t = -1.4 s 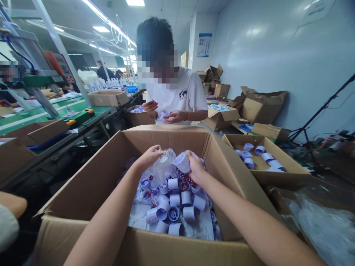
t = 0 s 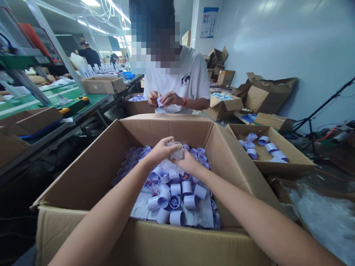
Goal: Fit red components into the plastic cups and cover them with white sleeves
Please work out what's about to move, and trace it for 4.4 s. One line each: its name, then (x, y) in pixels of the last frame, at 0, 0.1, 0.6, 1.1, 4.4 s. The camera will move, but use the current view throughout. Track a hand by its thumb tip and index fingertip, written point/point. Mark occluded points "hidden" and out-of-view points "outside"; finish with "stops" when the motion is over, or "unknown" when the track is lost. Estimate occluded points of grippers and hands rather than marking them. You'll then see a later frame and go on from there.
clear plastic bag: (176, 151) (175, 158) (180, 145) (172, 152) (154, 190)
left hand: (182, 146)/(172, 147) (183, 146)/(176, 146) (183, 146)/(185, 143) (180, 155)/(178, 136) (156, 181)/(153, 177)
right hand: (167, 159)/(168, 148) (171, 153)/(171, 147) (178, 153)/(173, 145) (172, 159)/(166, 143) (175, 187)/(175, 186)

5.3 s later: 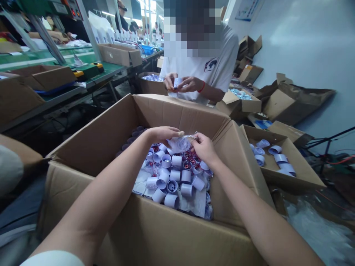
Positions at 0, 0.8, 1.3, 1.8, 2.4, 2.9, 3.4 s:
clear plastic bag: (182, 143) (181, 140) (180, 145) (181, 142) (186, 136) (183, 133) (177, 128)
left hand: (185, 136)/(185, 138) (173, 147)/(177, 145) (172, 153)/(172, 154) (174, 150)/(175, 145) (186, 142)/(183, 142) (178, 135)/(180, 132) (177, 129)/(180, 127)
right hand: (189, 139)/(190, 142) (196, 175)/(197, 174) unknown

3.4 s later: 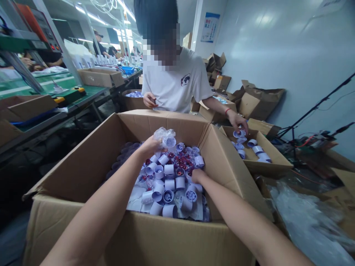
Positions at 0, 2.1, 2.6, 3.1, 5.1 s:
clear plastic bag: (164, 138) (170, 159) (165, 162) (163, 163) (168, 146)
left hand: (165, 140)/(167, 137) (170, 143)/(169, 144) (169, 147)/(169, 144) (167, 152)/(166, 147) (166, 133)/(163, 134)
right hand: (193, 180)/(191, 178) (186, 186)/(180, 177) (186, 183)/(184, 179) (180, 156)/(181, 156) (174, 181)/(167, 175)

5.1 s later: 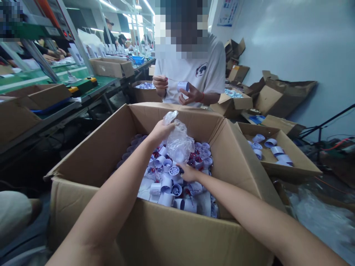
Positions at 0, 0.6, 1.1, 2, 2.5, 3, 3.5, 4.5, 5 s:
clear plastic bag: (179, 140) (174, 151) (173, 146) (183, 129) (178, 123) outside hidden hidden hidden
left hand: (177, 126)/(174, 127) (177, 135)/(176, 136) (172, 137)/(173, 134) (194, 127)/(190, 141) (189, 109)/(188, 128) unknown
right hand: (182, 176)/(175, 169) (181, 159)/(179, 158) (178, 162)/(176, 160) (181, 143)/(180, 135) (178, 145)/(172, 130) outside (310, 182)/(313, 174) (182, 178)/(183, 170) (185, 173)/(185, 171)

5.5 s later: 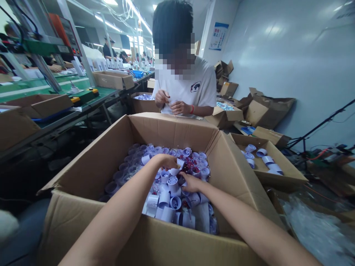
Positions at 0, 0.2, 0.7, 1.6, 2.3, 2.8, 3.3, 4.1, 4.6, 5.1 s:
white plastic cup: hidden hidden hidden (183, 194) (185, 177) (186, 149) (183, 149) (177, 167) (177, 169) (180, 164)
red component with wire: hidden hidden hidden hidden hidden (191, 153) (194, 145) (191, 146) (193, 146) (190, 146)
left hand: (178, 169)/(175, 170) (178, 169)/(175, 169) (178, 169)/(175, 167) (178, 168)/(175, 168) (179, 169)/(174, 170) (194, 158)/(191, 150) (188, 152)/(189, 149) (180, 166)/(186, 162) (186, 165)/(186, 164) (192, 155)/(189, 156)
right hand: (183, 191)/(178, 175) (179, 188)/(173, 180) (178, 183)/(173, 181) (184, 196)/(178, 187) (182, 178)/(178, 178) (186, 148)/(183, 143) (198, 136)/(195, 138) (193, 138)/(190, 140) (193, 137)/(191, 141) (190, 137)/(188, 142)

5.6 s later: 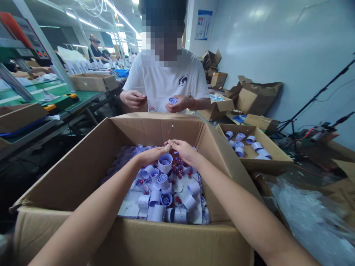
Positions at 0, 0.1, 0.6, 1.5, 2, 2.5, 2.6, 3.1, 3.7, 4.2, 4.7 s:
white plastic cup: (165, 163) (165, 163) (165, 162) (165, 161) (164, 160) (164, 160) (164, 159) (162, 158) (159, 151) (159, 143) hidden
red component with wire: (168, 143) (168, 144) (170, 143) (169, 144) (170, 146) (169, 146) (170, 144) (172, 143) (176, 137) (178, 137) (174, 144)
left hand: (174, 146)/(174, 159) (174, 147)/(175, 157) (176, 146)/(177, 159) (173, 142)/(174, 154) (174, 143)/(176, 151) (170, 146)/(175, 150) (170, 144)/(174, 150) (171, 144)/(171, 152) (157, 132)/(164, 144) (163, 154)/(162, 138) unknown
right hand: (166, 142)/(166, 144) (166, 142)/(167, 145) (166, 139)/(167, 145) (170, 148)/(166, 150) (164, 148)/(162, 145) (167, 147)/(167, 143) (167, 147)/(166, 142) (169, 145)/(168, 142) (172, 141)/(174, 136) (172, 139)/(174, 137) (170, 147)/(167, 144)

